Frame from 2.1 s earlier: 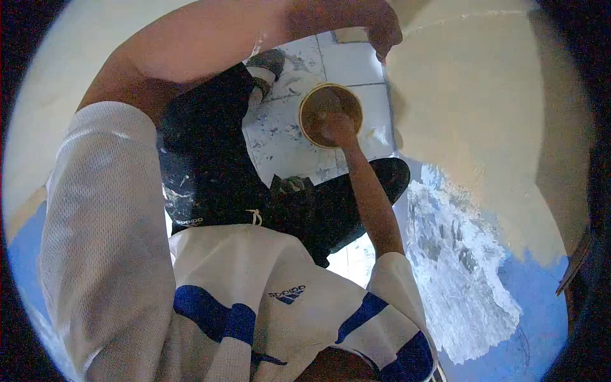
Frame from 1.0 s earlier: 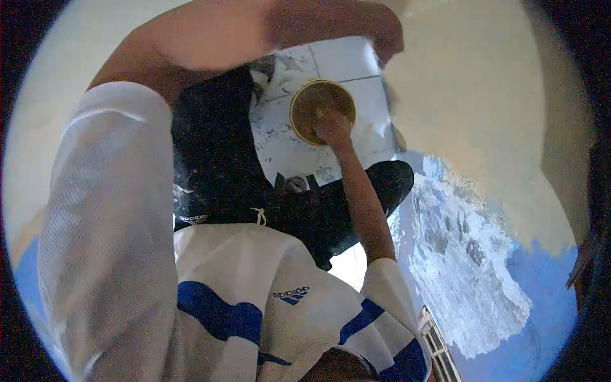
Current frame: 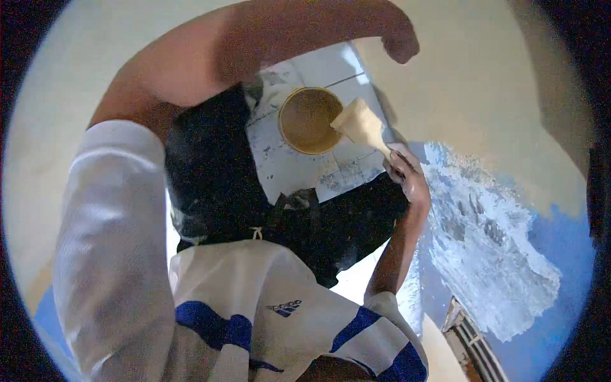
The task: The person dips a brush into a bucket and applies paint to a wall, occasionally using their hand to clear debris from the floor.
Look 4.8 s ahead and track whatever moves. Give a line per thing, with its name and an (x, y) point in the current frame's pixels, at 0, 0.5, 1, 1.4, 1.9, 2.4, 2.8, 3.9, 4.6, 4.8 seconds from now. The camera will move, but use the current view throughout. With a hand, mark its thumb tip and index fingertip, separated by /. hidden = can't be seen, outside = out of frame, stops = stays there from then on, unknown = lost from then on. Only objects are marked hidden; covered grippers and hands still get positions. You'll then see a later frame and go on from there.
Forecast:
paint bucket: (312, 120) (312, 120) (305, 119) (303, 120) (299, 115) stops
wide paintbrush: (365, 129) (389, 122) (380, 146) (393, 145) (383, 149) (387, 148) (389, 145) (429, 170) (403, 155) (431, 161)
left hand: (390, 59)/(388, 49) (336, 76)/(341, 73) (336, 83)/(340, 93) (333, 72)/(336, 78) (342, 89)/(347, 97) (344, 93)/(349, 96) (343, 90)/(348, 93) (343, 93)/(349, 93) (340, 95)/(346, 93) (339, 93)/(344, 92)
right hand: (395, 155)/(387, 149) (407, 145)/(405, 137) (383, 166)/(383, 164) (377, 149)/(379, 148) (373, 156)/(373, 154) (379, 154)/(374, 150) (382, 150)/(378, 146) (416, 175)/(414, 170) (394, 158)/(391, 154) (419, 162)/(419, 159)

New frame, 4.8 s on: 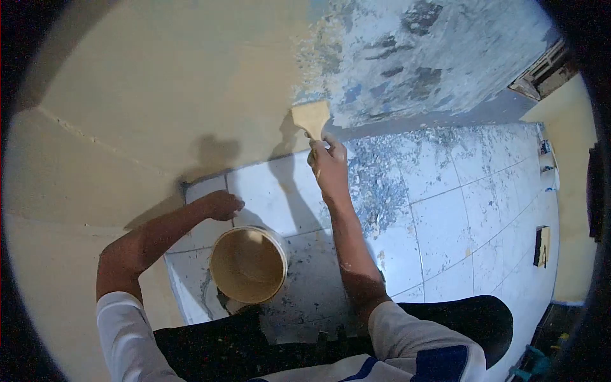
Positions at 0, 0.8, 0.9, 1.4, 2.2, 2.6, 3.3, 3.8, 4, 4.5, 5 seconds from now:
wide paintbrush: (313, 121) (318, 153) (322, 166) (317, 76) (318, 161) (328, 128) (280, 118) (290, 175) (280, 139) (264, 93) (271, 173)
left hand: (234, 216)/(236, 208) (226, 218)/(223, 207) (229, 222)/(225, 212) (228, 217)/(226, 206) (224, 217)/(224, 205) (222, 220)/(220, 208) (233, 216)/(231, 206) (221, 223)/(219, 212) (218, 221)/(216, 211) (221, 224)/(221, 212) (217, 227)/(214, 215)
right hand: (312, 141)/(312, 139) (319, 167)/(314, 169) (319, 172)/(315, 176) (321, 104)/(317, 106) (321, 173)/(314, 172) (337, 142)/(327, 140) (288, 150)/(288, 150) (293, 186)/(290, 190) (284, 154)/(280, 160) (270, 134)/(270, 135) (272, 187)/(269, 193)

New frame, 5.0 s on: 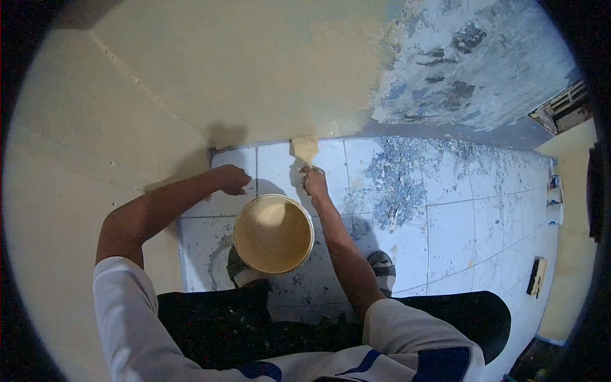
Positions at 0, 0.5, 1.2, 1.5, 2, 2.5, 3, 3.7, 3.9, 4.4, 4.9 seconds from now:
wide paintbrush: (305, 152) (288, 90) (287, 149) (288, 114) (315, 128) (318, 125) outside (349, 132) (377, 68) (388, 16) (318, 140)
left hand: (243, 195)/(241, 184) (239, 195)/(238, 184) (240, 194)/(240, 183) (239, 195)/(238, 185) (247, 194)/(245, 185) (241, 199)/(241, 189) (244, 194)/(246, 184) (254, 195)/(253, 187) (246, 197)/(251, 190) (260, 194)/(261, 185) (252, 190)/(252, 183)
right hand: (304, 165)/(300, 171) (283, 110)/(281, 121) (290, 165)/(283, 169) (288, 128)/(282, 139) (317, 147)/(312, 160) (320, 136)/(316, 151) (349, 20)/(332, 46) (349, 148)/(343, 156) (379, 87)/(373, 102) (400, 49)/(382, 69) (347, 170)/(344, 166)

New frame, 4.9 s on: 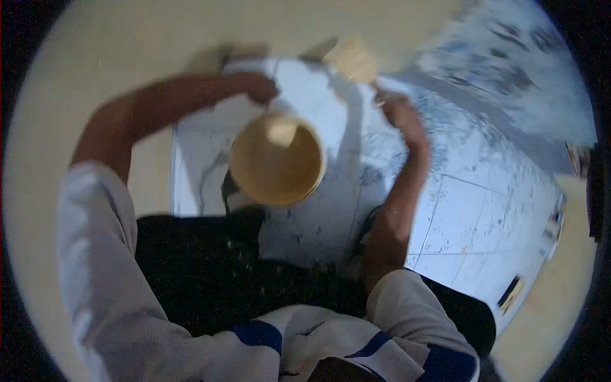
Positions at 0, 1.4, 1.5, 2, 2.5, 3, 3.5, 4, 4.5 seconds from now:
paint bucket: (277, 159) (290, 158) (288, 158) (290, 157) (286, 160) (291, 158) (288, 157) (291, 157) (283, 161)
wide paintbrush: (355, 65) (266, 169) (269, 169) (264, 150) (262, 170) (255, 160) (262, 176) (283, 162) (316, 114)
left hand: (263, 106)/(264, 99) (255, 117)/(260, 109) (256, 117)/(261, 109) (256, 119)/(263, 112) (255, 121)/(258, 116) (256, 118)/(260, 111) (257, 118)/(261, 109) (258, 118)/(260, 110) (263, 114)/(262, 108)
right hand: (381, 107)/(378, 102) (263, 159)/(263, 155) (264, 156)/(263, 151) (264, 163)/(259, 160) (258, 155)/(253, 147) (262, 161)/(256, 155) (259, 175)/(257, 169) (312, 145)/(310, 139) (344, 123)/(355, 136)

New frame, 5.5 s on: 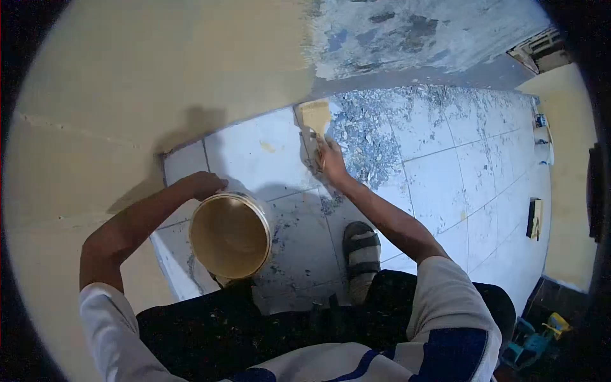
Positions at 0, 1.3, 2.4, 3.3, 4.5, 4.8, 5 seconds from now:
wide paintbrush: (315, 120) (316, 110) (330, 62) (319, 117) (323, 75) (339, 10) (333, 9)
left hand: (218, 196)/(218, 187) (224, 189)/(223, 181) (224, 186)/(224, 177) stops
right hand: (319, 135)/(313, 138) (326, 125)/(318, 127) (338, 88)/(326, 83) (324, 130)/(316, 132) (324, 90)/(318, 95) (342, 36)/(329, 36) (341, 49)/(324, 49)

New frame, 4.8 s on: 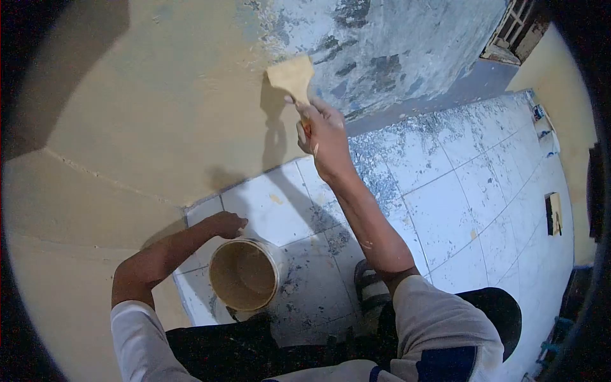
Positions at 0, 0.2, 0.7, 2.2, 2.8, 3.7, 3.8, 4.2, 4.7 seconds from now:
wide paintbrush: (294, 83) (290, 82) (302, 129) (253, 43) (279, 75) (271, 34) (288, 89) (269, 79) (279, 55)
right hand: (299, 104)/(291, 106) (301, 114)/(292, 116) (308, 147)/(302, 150) (263, 62)/(252, 67) (282, 110)/(281, 114) (281, 76)/(284, 65) (293, 135)/(294, 120) (273, 108)/(268, 103) (290, 92)/(283, 99)

